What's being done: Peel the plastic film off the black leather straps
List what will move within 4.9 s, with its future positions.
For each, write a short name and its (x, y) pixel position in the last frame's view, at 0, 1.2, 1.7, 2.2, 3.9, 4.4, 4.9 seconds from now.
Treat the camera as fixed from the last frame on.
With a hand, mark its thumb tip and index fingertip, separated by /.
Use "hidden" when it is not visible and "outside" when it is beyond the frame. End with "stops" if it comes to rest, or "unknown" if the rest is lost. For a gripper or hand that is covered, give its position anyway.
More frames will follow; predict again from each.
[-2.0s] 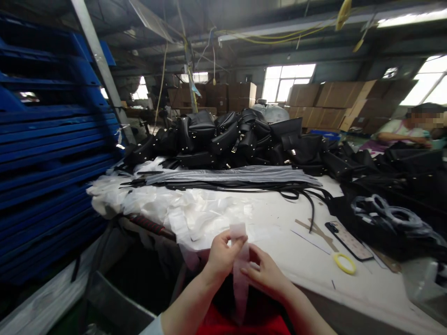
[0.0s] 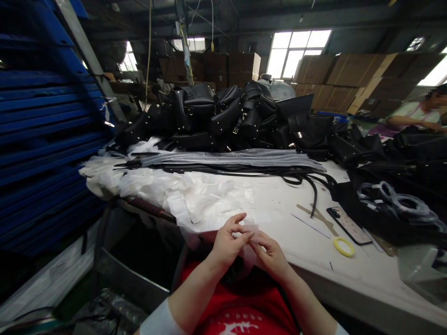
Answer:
translucent plastic sleeve: (247, 253) (219, 221) hidden hidden (252, 273) (219, 275) (225, 260)
pair of black leather straps: hidden (244, 173) (240, 173) (243, 163) (288, 210) (280, 203) (276, 208)
left hand: (252, 234)/(251, 234) (223, 222)/(221, 233) unknown
right hand: (250, 242)/(241, 242) (229, 177)/(227, 174) (227, 175)/(226, 173) (232, 165)/(235, 166) (246, 226)/(247, 232) (249, 213)/(247, 212) (241, 215)/(236, 217)

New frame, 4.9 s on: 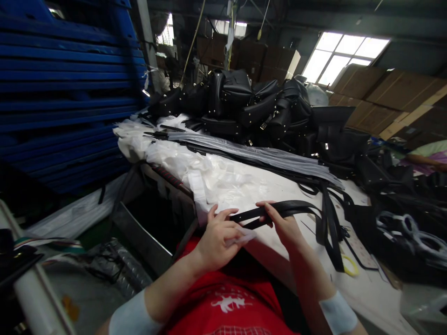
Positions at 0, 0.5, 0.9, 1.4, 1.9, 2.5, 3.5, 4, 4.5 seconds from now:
translucent plastic sleeve: (242, 239) (235, 229) (236, 230) (227, 244) (229, 245) (231, 244) (230, 252) stops
pair of black leather straps: (300, 207) (314, 212) (317, 212) (316, 212) (321, 217) (318, 218) (318, 222) (321, 222) (322, 221)
left hand: (245, 241)/(252, 241) (238, 236)/(233, 244) (236, 236)/(231, 244) (230, 255)/(230, 255) (234, 254)/(229, 256) (234, 253)/(237, 255) (231, 260)/(234, 262) stops
right hand: (265, 204)/(257, 206) (282, 206)/(271, 206) (286, 205)/(276, 206) (350, 197)/(332, 203) (356, 196)/(340, 200) (352, 192)/(335, 199) (350, 199)/(333, 204) (352, 200)/(333, 206) (355, 199)/(337, 203)

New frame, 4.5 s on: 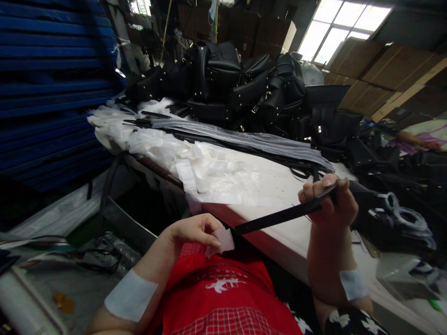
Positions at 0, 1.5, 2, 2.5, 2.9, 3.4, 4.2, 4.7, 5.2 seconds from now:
translucent plastic sleeve: (221, 241) hidden (234, 240) (229, 231) (225, 225) (232, 206) (235, 213) (224, 233) (224, 235)
pair of black leather straps: (311, 205) (309, 191) (305, 193) (294, 194) (289, 207) (298, 220) (309, 209) (299, 197) (282, 195)
right hand: (344, 181)/(325, 186) (294, 191)/(286, 197) (292, 192)/(285, 198) (257, 201)/(254, 207) (258, 200)/(252, 203) (267, 195)/(256, 189) (268, 197)/(264, 194) (262, 193)/(255, 191) (262, 194)/(259, 203)

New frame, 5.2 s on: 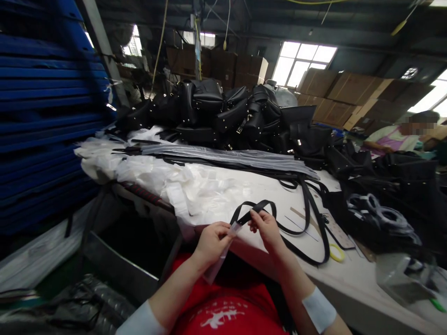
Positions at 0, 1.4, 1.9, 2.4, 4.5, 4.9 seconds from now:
translucent plastic sleeve: (219, 259) (211, 275) (214, 275) (218, 274) hidden hidden
pair of black leather straps: (271, 208) (252, 214) (249, 208) (264, 206) (283, 203) (276, 208)
left hand: (234, 234)/(236, 238) (235, 239)/(235, 235) (236, 238)/(230, 220) (243, 244)/(240, 262) unknown
right hand: (252, 210)/(251, 220) (234, 236)/(238, 241) (230, 224)/(228, 221) unknown

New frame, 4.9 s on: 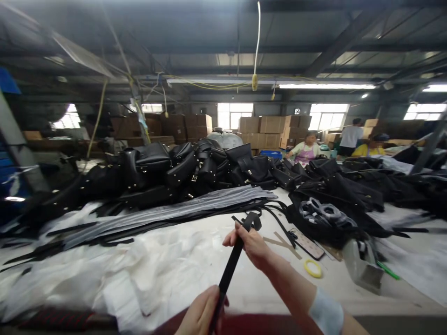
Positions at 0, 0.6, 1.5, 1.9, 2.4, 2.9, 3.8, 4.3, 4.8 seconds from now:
translucent plastic sleeve: hidden (218, 320) (224, 297) (218, 279) (233, 281) (224, 271) (230, 264) (244, 238) (191, 186)
pair of black leather straps: (234, 257) (229, 245) (241, 229) (217, 261) (231, 270) (224, 260) (229, 265) (244, 238) (191, 186)
left hand: (221, 280)/(228, 298) (223, 248)/(233, 265) (230, 241)/(243, 254) (219, 207)/(234, 229) (221, 234)/(252, 254) (229, 211)/(242, 230) (219, 194)/(239, 210) (85, 327)/(85, 302) (124, 219)/(110, 207)
right hand: (238, 221)/(232, 245) (222, 220)/(218, 236) (239, 150)/(241, 160) (214, 176)/(217, 199) (229, 165)/(230, 185) (223, 157)/(225, 174) (211, 307)/(214, 304) unknown

